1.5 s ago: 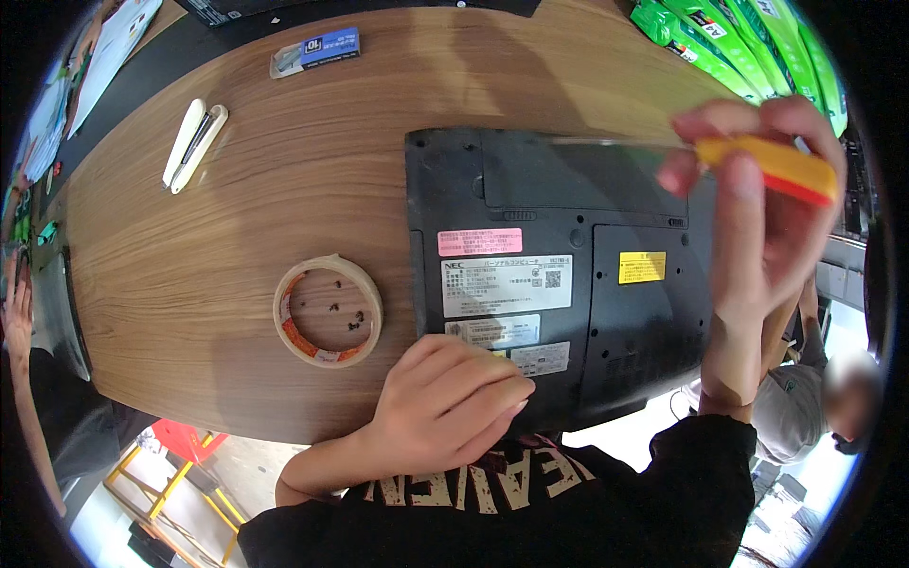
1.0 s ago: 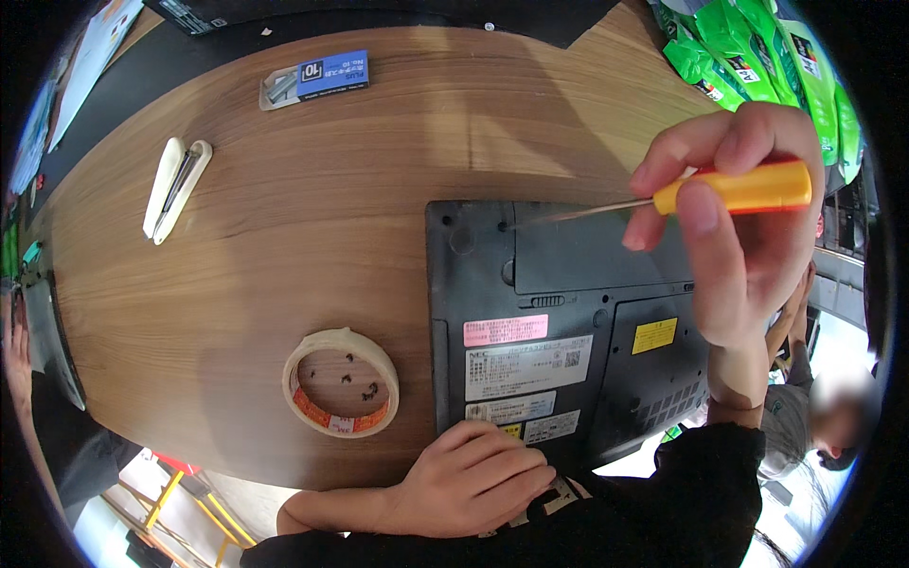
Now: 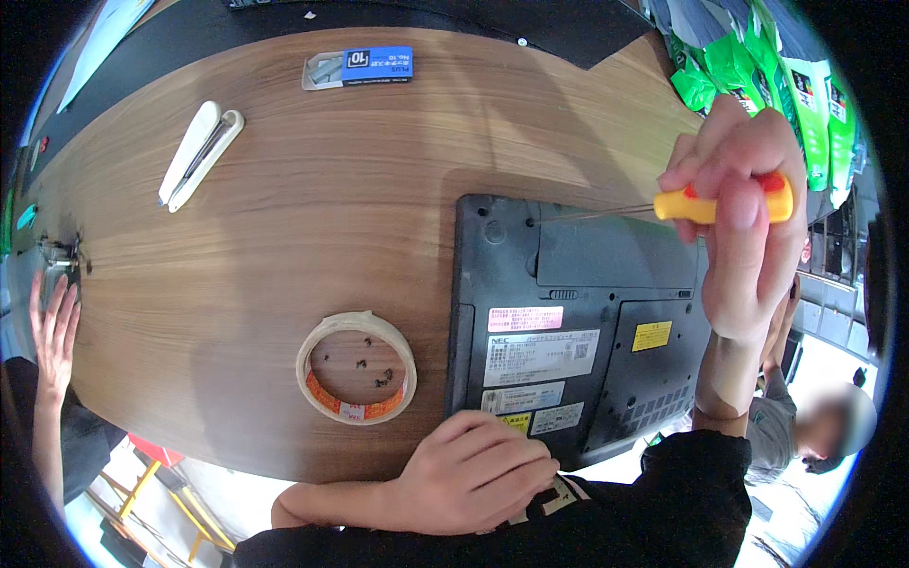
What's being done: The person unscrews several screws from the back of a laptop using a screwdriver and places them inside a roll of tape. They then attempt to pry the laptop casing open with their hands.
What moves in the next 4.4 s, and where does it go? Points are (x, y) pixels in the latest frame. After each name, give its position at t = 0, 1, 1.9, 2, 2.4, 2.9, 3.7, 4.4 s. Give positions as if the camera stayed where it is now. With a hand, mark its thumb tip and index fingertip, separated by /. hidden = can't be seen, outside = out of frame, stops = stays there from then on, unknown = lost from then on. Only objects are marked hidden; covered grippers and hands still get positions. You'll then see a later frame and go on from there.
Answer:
yellow and red screwdriver: (663, 207) (658, 188) (723, 140) (670, 159) (663, 162) (629, 158) (562, 153) hidden
left hand: (528, 482)/(553, 465) (683, 157)/outside (751, 253)/(752, 104) (727, 198)/(739, 145) (691, 152)/(685, 130) (612, 160)/(644, 87) (524, 155)/(525, 142) (530, 146)/(515, 146)
right hand: (735, 203)/(705, 180) (736, 144)/(701, 83) (799, 95)/outside (799, 81)/outside (711, 91)/(698, 71) (671, 152)/(706, 135) (619, 236)/(645, 172) (546, 187)/(619, 145)

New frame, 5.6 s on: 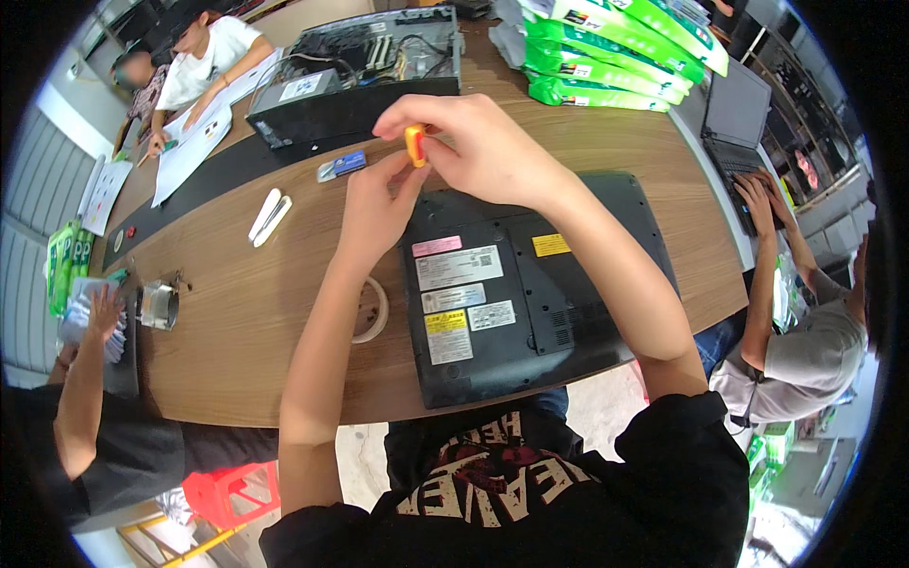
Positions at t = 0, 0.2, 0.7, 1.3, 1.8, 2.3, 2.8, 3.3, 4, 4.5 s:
yellow and red screwdriver: (418, 158) (425, 151) (435, 149) (418, 152) (421, 146) (423, 139) (356, 256) (360, 259) (382, 268) (439, 158)
small black screw: hidden hidden hidden (413, 199) (412, 197) (403, 197) (338, 310) (336, 301) (366, 282) hidden
left hand: (427, 172)/(419, 159) (426, 173)/(414, 167) (346, 184)/(339, 171) (310, 221)/(310, 220) (310, 220)/(310, 219) (311, 221)/(311, 219) (335, 226)/(333, 221) (333, 226)/(330, 224) (359, 297)/(360, 284) (360, 292)/(354, 286)
right hand: (425, 144)/(383, 124) (397, 159)/(387, 121) (419, 152)/(438, 125) (416, 158)/(406, 124) (415, 137)/(405, 106) (421, 126)/(406, 93) (355, 250)/(351, 224) (369, 249)/(364, 232) (403, 271)/(397, 265) (440, 146)/(444, 115)

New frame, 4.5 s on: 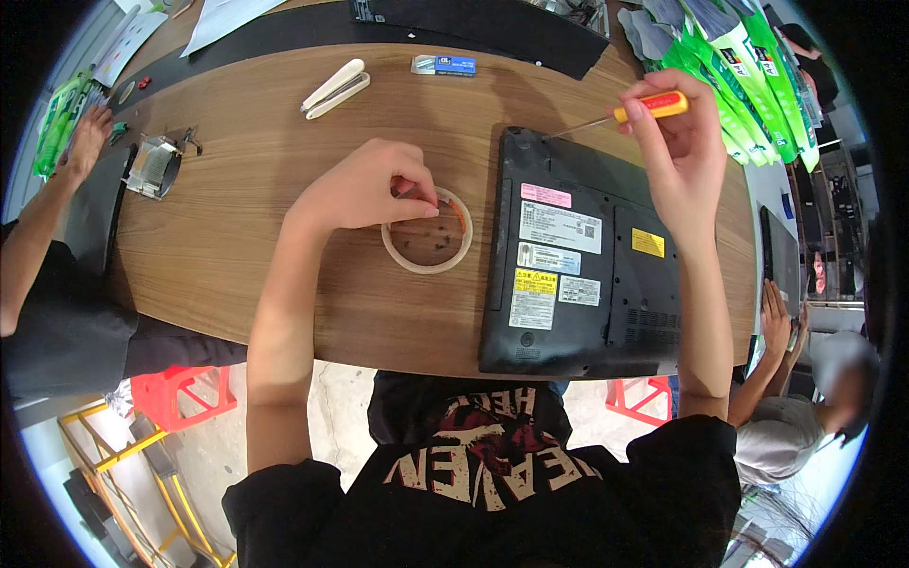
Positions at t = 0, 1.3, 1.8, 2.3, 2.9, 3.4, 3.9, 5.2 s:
yellow and red screwdriver: (619, 115) (542, 72) (539, 81) (546, 78) (540, 59) (533, 67) (557, 77) (562, 63)
left hand: (434, 212)/(426, 203) (411, 131)/(401, 138) (404, 125)/(396, 130) (460, 108)/(466, 80) (533, 80)/(542, 78) (541, 78)/(538, 65) (561, 92)/(562, 86) (556, 84)/(548, 71)
right hand: (628, 105)/(646, 80) (538, 50)/(533, 5) (520, 50)/(524, 36) (531, 49)/(539, 45) (517, 48)/(537, 23) (532, 40)/(539, 30) (571, 66)/(560, 53) (560, 57)/(545, 30)

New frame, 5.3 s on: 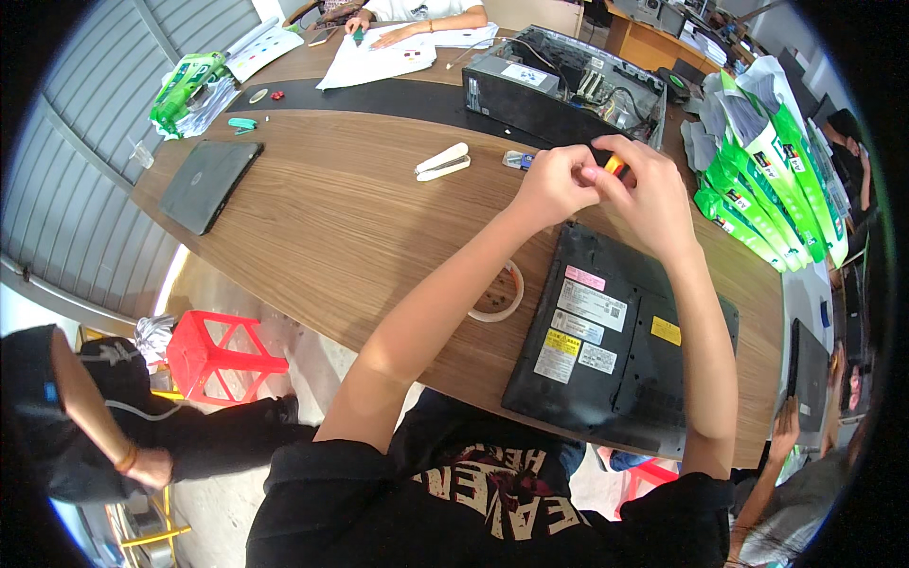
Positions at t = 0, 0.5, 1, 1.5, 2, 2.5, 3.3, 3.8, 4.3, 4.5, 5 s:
yellow and red screwdriver: (609, 172) (605, 176) (595, 178) (589, 179) (586, 177) (607, 184) (602, 181) (607, 180) (636, 197) (688, 208) (761, 266)
small black screw: hidden hidden hidden (581, 223) (577, 224) (574, 224) (574, 223) (562, 223) hidden hidden hidden
left hand: (606, 191)/(594, 177) (600, 189)/(598, 182) (594, 196)/(588, 190) (581, 207)/(578, 199) (586, 207)/(569, 197) (507, 186)/(502, 186) (494, 192)/(489, 193) (524, 219)/(523, 210) (513, 287)/(499, 274) (495, 292)/(489, 278) (500, 269)/(496, 263)
right hand: (600, 169)/(603, 153) (605, 166)/(594, 138) (601, 143)/(592, 126) (599, 165)/(595, 139) (581, 167)/(600, 144) (604, 177)/(602, 151) (603, 181)/(615, 139) (609, 174)/(631, 134) (643, 197)/(683, 153) (695, 207)/(741, 171) (771, 262)/(800, 244)

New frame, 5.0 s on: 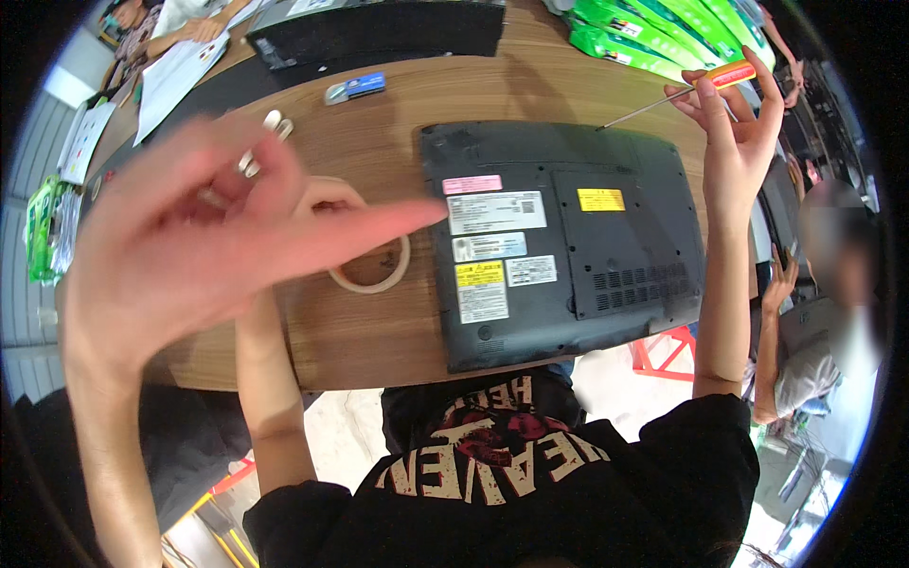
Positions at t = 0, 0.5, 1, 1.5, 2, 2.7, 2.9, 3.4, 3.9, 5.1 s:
yellow and red screwdriver: (692, 88) (730, 133) (708, 121) (709, 122) (706, 120) (707, 121) (702, 118) (710, 122) (705, 120) hidden
left hand: (366, 228)/(360, 222) (302, 151)/(308, 163) (296, 160)/(300, 171) (297, 157)/(301, 172) (279, 163)/(285, 175) (279, 163)/(283, 182) (274, 164)/(279, 182) (275, 164)/(280, 180) (278, 166)/(282, 178) (322, 145)/(319, 156)
right hand: (705, 80)/(734, 52) (735, 127)/(760, 106) (714, 119)/(735, 95) (708, 113)/(727, 94) (700, 121)/(725, 92) (705, 118)/(725, 91) (706, 118)/(726, 93) (711, 112)/(727, 95) (706, 110)/(716, 88) unknown

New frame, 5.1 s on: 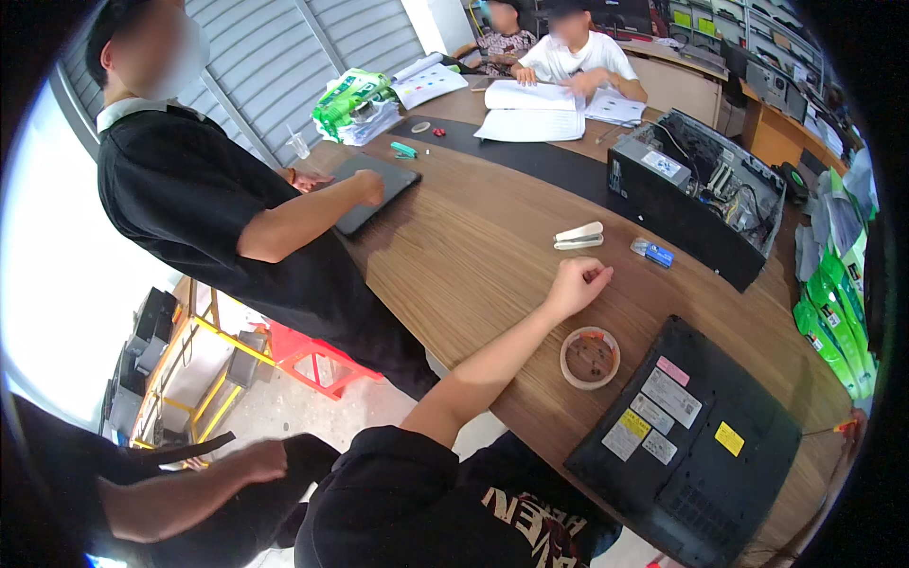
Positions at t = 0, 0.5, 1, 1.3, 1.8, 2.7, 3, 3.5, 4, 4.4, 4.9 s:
yellow and red screwdriver: hidden (841, 426) (840, 424) (840, 425) (841, 422) (843, 424) (840, 419) (839, 420) (836, 414) stops
left hand: (609, 271)/(602, 276) (609, 271)/(603, 277) (607, 271)/(601, 276) (607, 271)/(603, 276) (606, 271)/(601, 276) (607, 271)/(603, 275) (607, 271)/(603, 276) (603, 274)/(598, 277) (595, 269)/(591, 274) (589, 264)/(584, 271) (589, 262)/(583, 270)

